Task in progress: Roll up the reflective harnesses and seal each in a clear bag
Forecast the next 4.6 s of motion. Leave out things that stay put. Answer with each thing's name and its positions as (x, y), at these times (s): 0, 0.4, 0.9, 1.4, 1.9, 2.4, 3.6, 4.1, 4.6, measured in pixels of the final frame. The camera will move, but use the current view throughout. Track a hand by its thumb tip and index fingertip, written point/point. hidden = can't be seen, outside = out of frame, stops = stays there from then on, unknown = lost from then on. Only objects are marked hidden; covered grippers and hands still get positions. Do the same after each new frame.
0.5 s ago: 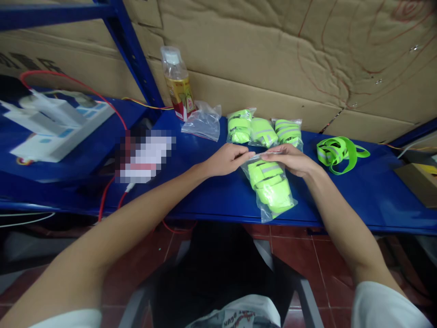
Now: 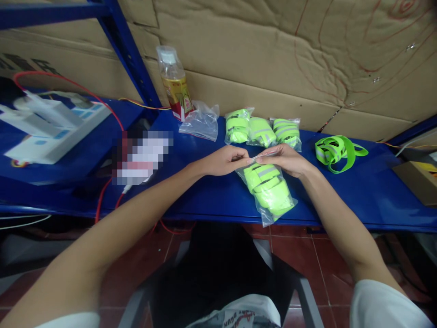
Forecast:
rolled reflective harness in clear bag: (269, 189) (266, 186) (263, 182) (257, 174) (256, 126) (286, 112) (252, 127) stops
empty clear plastic bag: (201, 122) (201, 122) (201, 122) (201, 122) (201, 122) (201, 122) (214, 101) (194, 113) (194, 113)
left hand: (254, 162)/(243, 169) (252, 159)/(239, 166) (251, 154)/(238, 162) (249, 143)/(234, 156) (232, 123)/(228, 136) (229, 130)/(230, 136) (219, 125)/(231, 118) (230, 141)/(230, 123) (240, 148)/(250, 129)
right hand: (256, 163)/(254, 159) (257, 155)/(256, 153) (255, 152)/(253, 156) (259, 149)/(253, 159) (281, 129)/(282, 112) (294, 120)/(303, 118) (249, 147)/(250, 161) (273, 147)/(278, 133) (254, 149)/(265, 125)

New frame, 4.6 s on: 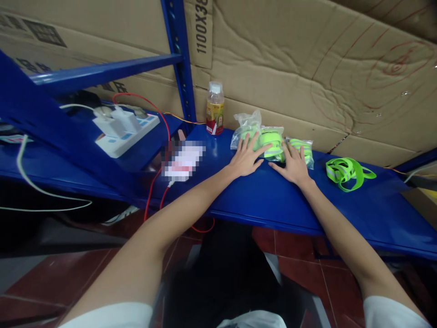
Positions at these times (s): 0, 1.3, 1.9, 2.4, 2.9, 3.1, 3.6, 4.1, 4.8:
neon reflective harness with black buckle: (348, 172) (300, 127) (285, 154) (276, 180) (285, 172) (294, 180) (289, 181) (286, 196) (284, 233)
left hand: (260, 159)/(270, 145) (265, 156)/(263, 129) (259, 132)/(253, 138) (268, 181)/(277, 146) (265, 149)/(264, 143) (281, 174)/(265, 176) (263, 173)/(268, 175) (265, 178)/(271, 178) (298, 208)/(334, 205)
right hand: (272, 161)/(282, 142) (323, 129)/(316, 130) (337, 135)/(336, 139) (270, 183)/(270, 169) (309, 143)/(304, 147) (323, 135)/(308, 146) (336, 133)/(318, 147) (388, 240)/(326, 215) (328, 241)/(321, 192)

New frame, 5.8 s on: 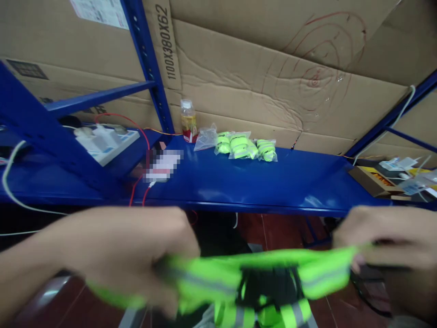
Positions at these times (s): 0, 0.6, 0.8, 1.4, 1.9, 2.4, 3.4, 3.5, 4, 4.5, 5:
neon reflective harness with black buckle: (266, 287) (243, 178) (245, 175) (244, 173) (241, 173) (239, 176) (239, 186) stops
left hand: (177, 312)/(172, 295) (215, 153)/(210, 147) (216, 144)/(209, 139) (221, 148)/(212, 143) (216, 135)/(207, 135) (229, 140)/(221, 150) (241, 179)/(243, 166) (240, 178)/(244, 166) (242, 174)/(240, 172) (234, 161)/(232, 164) (231, 168)/(229, 169)
right hand: (347, 223)/(329, 213) (271, 153)/(274, 151) (275, 139)/(277, 139) (276, 138)/(280, 144) (272, 141)/(269, 139) (265, 140)/(266, 153) (244, 168)/(254, 165) (243, 168)/(253, 164) (247, 173)/(248, 169) (248, 173)/(242, 162) (246, 167)/(242, 165)

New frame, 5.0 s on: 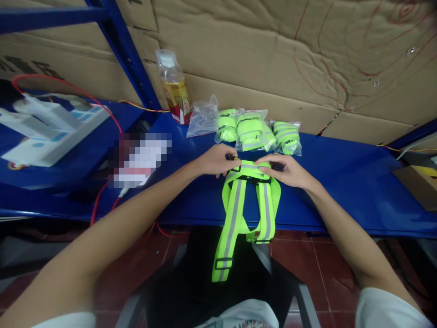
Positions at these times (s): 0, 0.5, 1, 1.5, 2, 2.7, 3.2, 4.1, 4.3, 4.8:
neon reflective harness with black buckle: (249, 195) (251, 195) (250, 192) (250, 189) (250, 187) (250, 190) (255, 189) (254, 188) (257, 188) (250, 190)
left hand: (238, 165)/(234, 167) (245, 172)/(234, 166) (243, 167)/(234, 163) (241, 164)/(231, 163) (237, 160)/(244, 152) (237, 163)/(236, 158) (244, 165)/(241, 165) (244, 173)/(241, 157) (242, 170)/(240, 157) (237, 168)/(252, 163)
right hand: (261, 169)/(254, 164) (257, 177)/(262, 171) unknown

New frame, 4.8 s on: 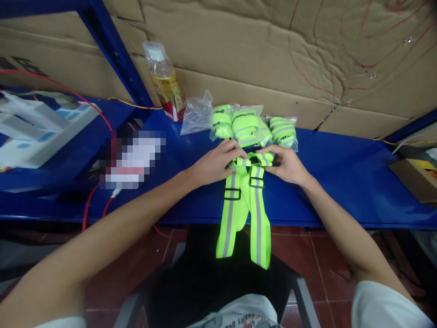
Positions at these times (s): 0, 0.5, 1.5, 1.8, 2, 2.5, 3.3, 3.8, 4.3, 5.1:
neon reflective harness with black buckle: (246, 188) (239, 187) (244, 179) (244, 178) (243, 177) (246, 173) (247, 164) (246, 166) (250, 164) (253, 170)
left hand: (233, 165)/(248, 160) (229, 168)/(238, 165) (226, 166)/(235, 157) (231, 176)/(235, 161) (231, 175)/(234, 155) (233, 177)/(230, 155) (237, 166)/(237, 148) (233, 169)/(230, 153) (243, 179)/(228, 155) (243, 173)/(237, 165)
right hand: (259, 167)/(256, 155) (260, 178)/(254, 164) (257, 172)/(255, 158) (254, 177)/(251, 155) (255, 178)/(250, 158) (253, 177)/(253, 155) (252, 171)/(254, 148) (252, 174)/(249, 147) (255, 167)/(255, 143) (251, 183)/(247, 148)

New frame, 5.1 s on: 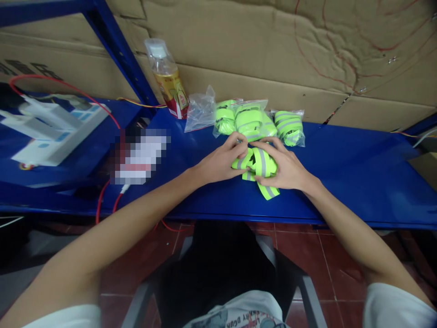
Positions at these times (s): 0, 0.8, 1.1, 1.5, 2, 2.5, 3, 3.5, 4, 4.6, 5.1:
neon reflective harness with black buckle: (257, 166) (259, 159) (256, 158) (254, 158) (256, 157) (257, 159) (252, 163) (256, 164) (254, 163) (256, 158) (254, 166)
left hand: (246, 169)/(240, 161) (255, 188)/(263, 180) (247, 181)/(248, 184) (247, 192)/(243, 185) (259, 181)/(243, 180) (259, 177)/(253, 149) (255, 176)/(247, 167) (248, 175)/(240, 172) (249, 156)/(234, 148) (252, 165)/(243, 145) (253, 180)/(257, 143)
right hand: (255, 179)/(250, 144) (257, 162)/(259, 144) (258, 161)/(259, 142) (260, 163)/(253, 143) (261, 161)/(256, 143) (263, 162)/(257, 144) (258, 169)/(252, 155) (258, 169)/(254, 150) (254, 176)/(253, 154) (255, 172)/(262, 152) (254, 182)/(249, 149)

